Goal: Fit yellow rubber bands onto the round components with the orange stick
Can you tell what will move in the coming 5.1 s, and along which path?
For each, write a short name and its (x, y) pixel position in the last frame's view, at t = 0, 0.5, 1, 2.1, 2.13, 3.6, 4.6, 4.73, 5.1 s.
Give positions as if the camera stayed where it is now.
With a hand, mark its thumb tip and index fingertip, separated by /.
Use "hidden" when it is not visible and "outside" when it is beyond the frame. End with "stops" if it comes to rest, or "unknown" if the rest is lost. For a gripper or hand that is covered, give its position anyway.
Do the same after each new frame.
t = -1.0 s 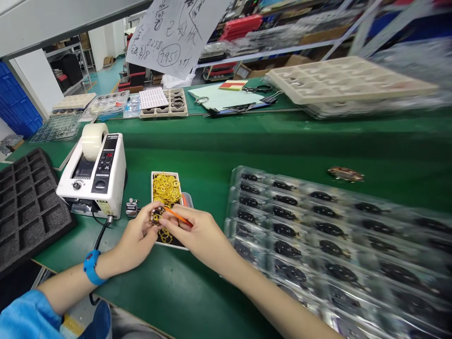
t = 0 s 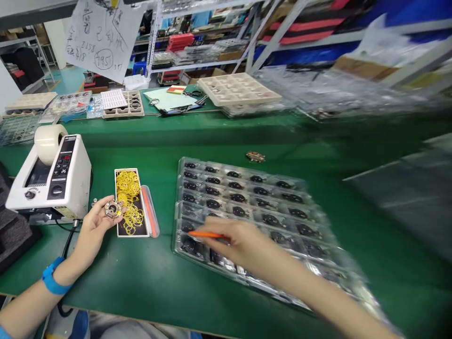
orange stick: (210, 235) (211, 250) (214, 239) (140, 203) (140, 202) (124, 213) (133, 205) (134, 205) (152, 195)
round rose-gold watch case: (113, 209) (115, 209) (118, 214) (122, 214) (122, 214) (117, 218) (117, 217) (118, 216) (113, 214)
thin dark disc: (191, 247) (191, 247) hidden (122, 215) (122, 215) (116, 217) stops
left hand: (117, 215)/(114, 197) (120, 214)/(116, 198) (122, 221)/(122, 203) (125, 224)/(125, 201) (125, 224)/(125, 201) (122, 214)/(118, 208) (121, 216)/(118, 211) (120, 215)/(117, 210) (116, 210)/(113, 205)
right hand: (199, 233)/(194, 241) (207, 244)/(194, 250) (197, 238)/(196, 247) (125, 209)/(126, 217) (125, 209)/(126, 216) (125, 209)/(123, 216) (120, 212)/(126, 217) (120, 211)/(125, 215) (133, 194)/(137, 209)

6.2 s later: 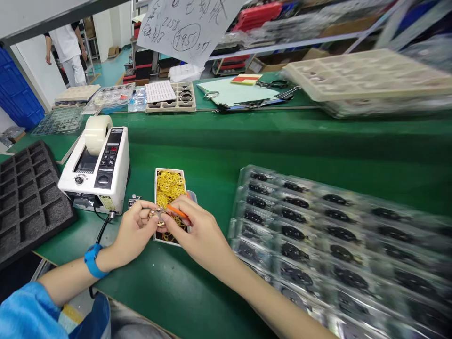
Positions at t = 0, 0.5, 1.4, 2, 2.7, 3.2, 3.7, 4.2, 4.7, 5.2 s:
orange stick: (179, 213) (200, 258) (192, 244) (188, 227) (188, 233) (186, 230) (184, 231) (187, 235) (190, 229) (188, 224)
round rose-gold watch case: (158, 218) (164, 237) (157, 217) (158, 219) (158, 220) (157, 220) (155, 223) (152, 222) (155, 219) (160, 219)
left hand: (166, 216)/(158, 212) (157, 241)/(156, 246) (167, 214)/(153, 213) (167, 222)/(161, 211) (165, 224)/(163, 213) (167, 224)/(162, 214) (168, 222)/(158, 218) (167, 229)/(156, 220) (171, 225)/(162, 215) (170, 219)/(160, 223)
right hand: (166, 211)/(172, 225) (186, 248)/(174, 248) (168, 225)/(161, 223) (168, 212)/(163, 214) (168, 219)/(161, 218) (166, 215)/(164, 222) (169, 220)/(166, 229) (165, 225)/(177, 241) (165, 217)/(180, 239) (164, 216)/(174, 231)

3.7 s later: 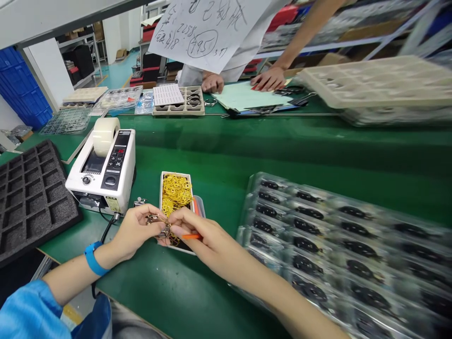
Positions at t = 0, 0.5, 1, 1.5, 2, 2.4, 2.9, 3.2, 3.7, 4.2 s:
orange stick: (191, 236) (194, 240) (197, 234) (195, 229) (195, 227) (193, 232) (187, 226) (186, 223) (202, 233) (190, 246)
left hand: (175, 226)/(164, 221) (173, 233)/(162, 223) (178, 229)/(168, 218) (177, 223)/(166, 226) (178, 222)/(161, 225) (176, 221)/(157, 225) (177, 220)/(164, 225) (175, 219)/(162, 224) (149, 224)/(163, 229) (147, 232)/(150, 241)
right hand: (175, 224)/(172, 232) (171, 229)/(183, 246) (172, 221)/(187, 244) (171, 220)/(180, 236) (172, 217)/(183, 240) (170, 220)/(177, 237) (168, 221)/(174, 230) (167, 218)/(179, 231) (180, 220)/(170, 228) (169, 236)/(168, 252)

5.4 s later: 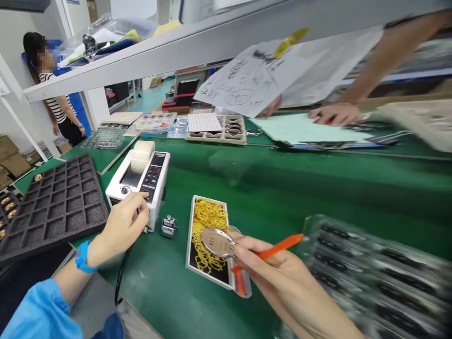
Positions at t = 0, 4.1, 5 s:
orange stick: (268, 252) (341, 285) (310, 308)
round rose-gold watch case: (218, 243) (381, 211) (381, 211)
round rose-gold watch case: hidden (113, 208) (225, 238)
left hand: (143, 211)/(144, 220) (130, 221)/(134, 225) (233, 237)/(232, 226)
right hand: (228, 242)/(235, 265) (302, 248)/(270, 250) (261, 276)/(250, 275)

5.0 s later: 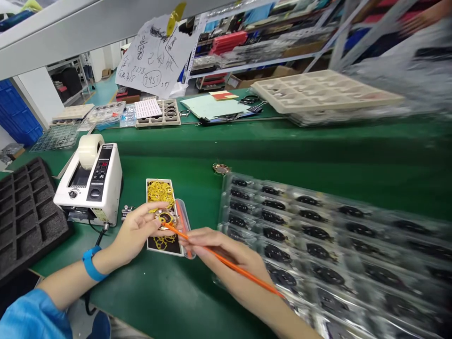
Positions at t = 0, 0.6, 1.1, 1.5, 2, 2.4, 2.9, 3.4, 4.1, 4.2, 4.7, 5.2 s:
orange stick: (222, 260) (221, 269) (191, 267) (246, 258) (236, 260) (191, 261) (192, 250) (200, 247) (275, 224) (271, 221) (264, 218) (211, 203)
round rose-gold watch case: (165, 219) (163, 220) (166, 225) (166, 229) (161, 234) (165, 230) (169, 237) (146, 207) (148, 212) (149, 210) (155, 212) (159, 215)
left hand: (168, 219)/(169, 206) (170, 222)/(168, 207) (170, 230)/(171, 212) (175, 238)/(173, 217) (180, 240)/(169, 232) (171, 239)/(174, 218) (166, 244)/(180, 223) (148, 214)/(147, 197) (155, 216)/(151, 201) (156, 217)/(151, 201) (160, 218)/(155, 204) (165, 229)/(161, 206)
right hand: (192, 245)/(185, 247) (194, 249)/(178, 239) (188, 253)/(161, 238) (216, 235)/(198, 227) (215, 241)/(192, 230) (179, 234)/(173, 234) (179, 232)/(177, 241) (186, 237)/(180, 242) (251, 222)/(246, 229) (249, 221)/(248, 229) (247, 219)/(246, 227) (198, 202)/(198, 217)

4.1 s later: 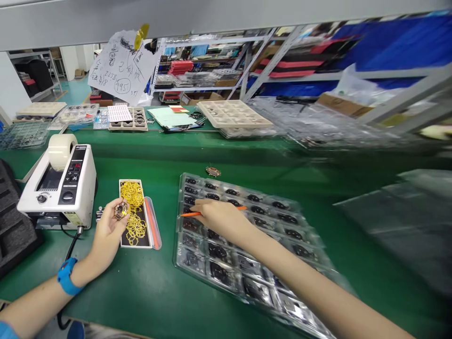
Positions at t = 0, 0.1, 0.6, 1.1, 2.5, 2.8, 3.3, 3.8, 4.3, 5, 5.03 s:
orange stick: (213, 212) (211, 210) (207, 208) (171, 198) (153, 209) (149, 211) (146, 211) (146, 209) (145, 212) (156, 225) (157, 226)
round rose-gold watch case: (121, 211) (122, 210) (127, 210) (131, 213) (132, 214) (132, 215) (131, 215) (128, 217) (128, 217) (128, 220) (129, 221)
thin dark disc: hidden hidden hidden (163, 202) (133, 215) (132, 215) (132, 215) (128, 216) hidden hidden hidden
left hand: (127, 215)/(123, 201) (128, 215)/(124, 201) (131, 215)/(127, 203) (136, 225)/(133, 204) (140, 224)/(136, 202) (140, 225)/(135, 203) (140, 223)/(135, 204) (132, 215)/(127, 211) (137, 218)/(133, 220) (136, 218)/(131, 215) (136, 218)/(132, 216)
right hand: (199, 212)/(196, 218) (197, 211)/(197, 218) (196, 210)/(196, 216) (162, 199)/(162, 212) (137, 210)/(135, 217) (137, 210)/(136, 217) (137, 210)/(136, 217) (132, 213)/(134, 213) (135, 213)/(137, 217) (139, 216)/(130, 220) (138, 217)/(130, 222)

